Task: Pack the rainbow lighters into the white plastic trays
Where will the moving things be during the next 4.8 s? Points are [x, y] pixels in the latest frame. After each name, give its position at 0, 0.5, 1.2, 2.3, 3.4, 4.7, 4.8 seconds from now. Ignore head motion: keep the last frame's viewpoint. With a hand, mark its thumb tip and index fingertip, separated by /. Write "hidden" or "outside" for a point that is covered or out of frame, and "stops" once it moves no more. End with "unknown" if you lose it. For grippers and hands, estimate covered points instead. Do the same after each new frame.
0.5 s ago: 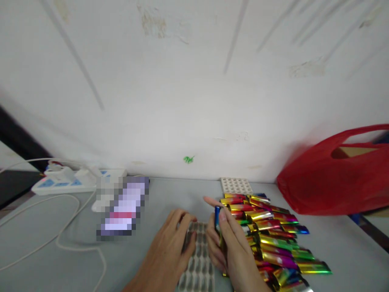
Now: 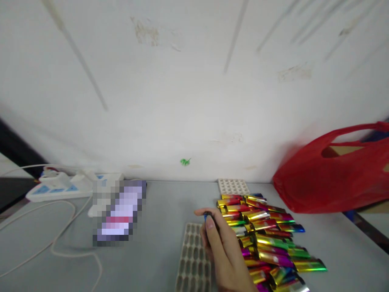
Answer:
blue and gold lighter: [208, 225] [211, 224] [223, 230] [220, 232] [206, 224] [188, 233] [189, 231]
right hand: [208, 222]/[200, 217] [212, 213]/[200, 222] [221, 210]/[229, 248] [221, 218]/[226, 249] [207, 222]/[199, 217] [228, 219]/[220, 195] [232, 221]/[219, 200]

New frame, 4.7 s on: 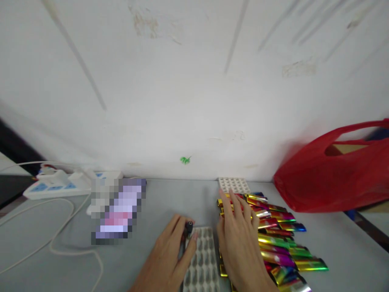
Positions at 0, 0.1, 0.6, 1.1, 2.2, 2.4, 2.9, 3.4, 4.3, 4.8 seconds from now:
red and gold lighter: [231, 201] [231, 201] [229, 201] [223, 202] [227, 225] [223, 217] [225, 219] [222, 228] [218, 230] [210, 230]
left hand: [196, 232]/[199, 229] [195, 231]/[198, 228] [194, 231]/[195, 224] [193, 232]/[195, 221] [197, 239]/[195, 219] [196, 236]/[195, 219] [194, 236]/[194, 219] [194, 236]/[194, 219] [194, 239]/[196, 221] [191, 244]/[196, 220]
right hand: [228, 217]/[220, 193] [232, 219]/[220, 198] [228, 217]/[216, 206] [224, 218]/[211, 205] [220, 214]/[214, 224] [217, 218]/[208, 218] [228, 203]/[224, 235] [221, 216]/[226, 247] [217, 218]/[222, 246] [212, 218]/[202, 222]

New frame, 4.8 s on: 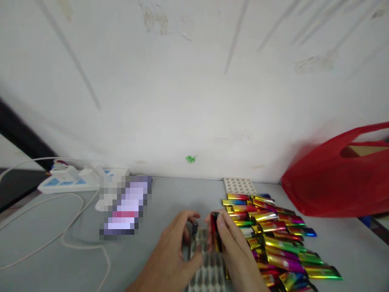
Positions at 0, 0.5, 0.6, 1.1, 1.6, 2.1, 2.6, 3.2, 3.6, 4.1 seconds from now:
red and gold lighter: [215, 231] [202, 227] [203, 227] [200, 227] stops
red and gold lighter: [241, 208] [241, 208] [241, 208] [241, 208] [238, 209] [213, 212] [224, 223] [226, 230] stops
left hand: [196, 245]/[201, 221] [205, 245]/[205, 234] [205, 240]/[205, 231] [204, 237]/[201, 231] [203, 238]/[200, 234] [203, 238]/[200, 234] [204, 238]/[201, 236] [203, 238]/[200, 236] [203, 239]/[201, 230] [203, 238]/[199, 236]
right hand: [218, 219]/[207, 222] [204, 233]/[197, 223] [206, 234]/[196, 222] [212, 231]/[205, 215] [242, 221]/[232, 206] [219, 219]/[210, 204] [219, 217]/[218, 220] [226, 215]/[230, 246] stops

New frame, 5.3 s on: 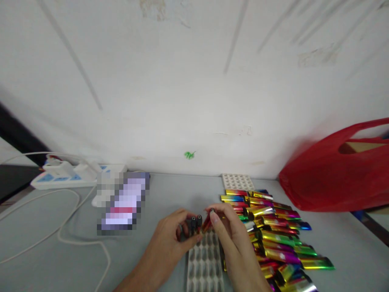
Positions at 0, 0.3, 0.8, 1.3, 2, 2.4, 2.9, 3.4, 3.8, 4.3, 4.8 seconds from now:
red and gold lighter: hidden [234, 211] [234, 211] [231, 210] [221, 209] [215, 198] [235, 211] [235, 215] [234, 217] [229, 219] [228, 220]
right hand: [213, 216]/[207, 213] [212, 222]/[204, 216] [226, 217]/[220, 205] [230, 221]/[222, 209] [222, 209]/[225, 210] [224, 206]/[218, 196] [230, 203]/[223, 212] [234, 201]/[236, 229] [234, 206]/[239, 234] [232, 205]/[233, 234] [228, 206]/[227, 231]

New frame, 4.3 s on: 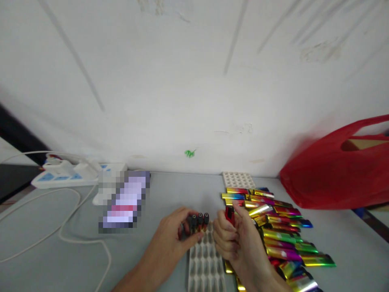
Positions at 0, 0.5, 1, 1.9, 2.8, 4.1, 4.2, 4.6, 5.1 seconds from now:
red and gold lighter: [230, 217] [229, 218] [217, 217] [212, 221] stops
silver and gold lighter: [260, 209] [260, 209] [260, 209] [254, 212] [242, 203] [236, 216] [235, 216] [232, 217] [225, 223]
right hand: [233, 203]/[234, 232] [229, 204]/[227, 229] [225, 206]/[214, 211] [249, 205]/[260, 197] [243, 208]/[240, 185] [238, 206]/[242, 235] [235, 208]/[241, 234] [237, 204]/[238, 234] [225, 214]/[228, 239]

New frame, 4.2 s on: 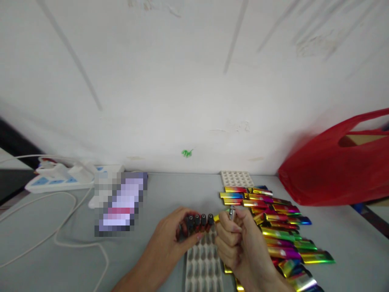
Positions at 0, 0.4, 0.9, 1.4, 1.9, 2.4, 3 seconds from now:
silver and gold lighter: [232, 216] [229, 217] [222, 223] [225, 222] [216, 219] stops
right hand: [232, 207]/[239, 234] [233, 204]/[235, 233] [222, 214]/[226, 239] [228, 202]/[218, 213] [219, 210]/[212, 209] [226, 212]/[219, 208] [223, 217]/[225, 207]

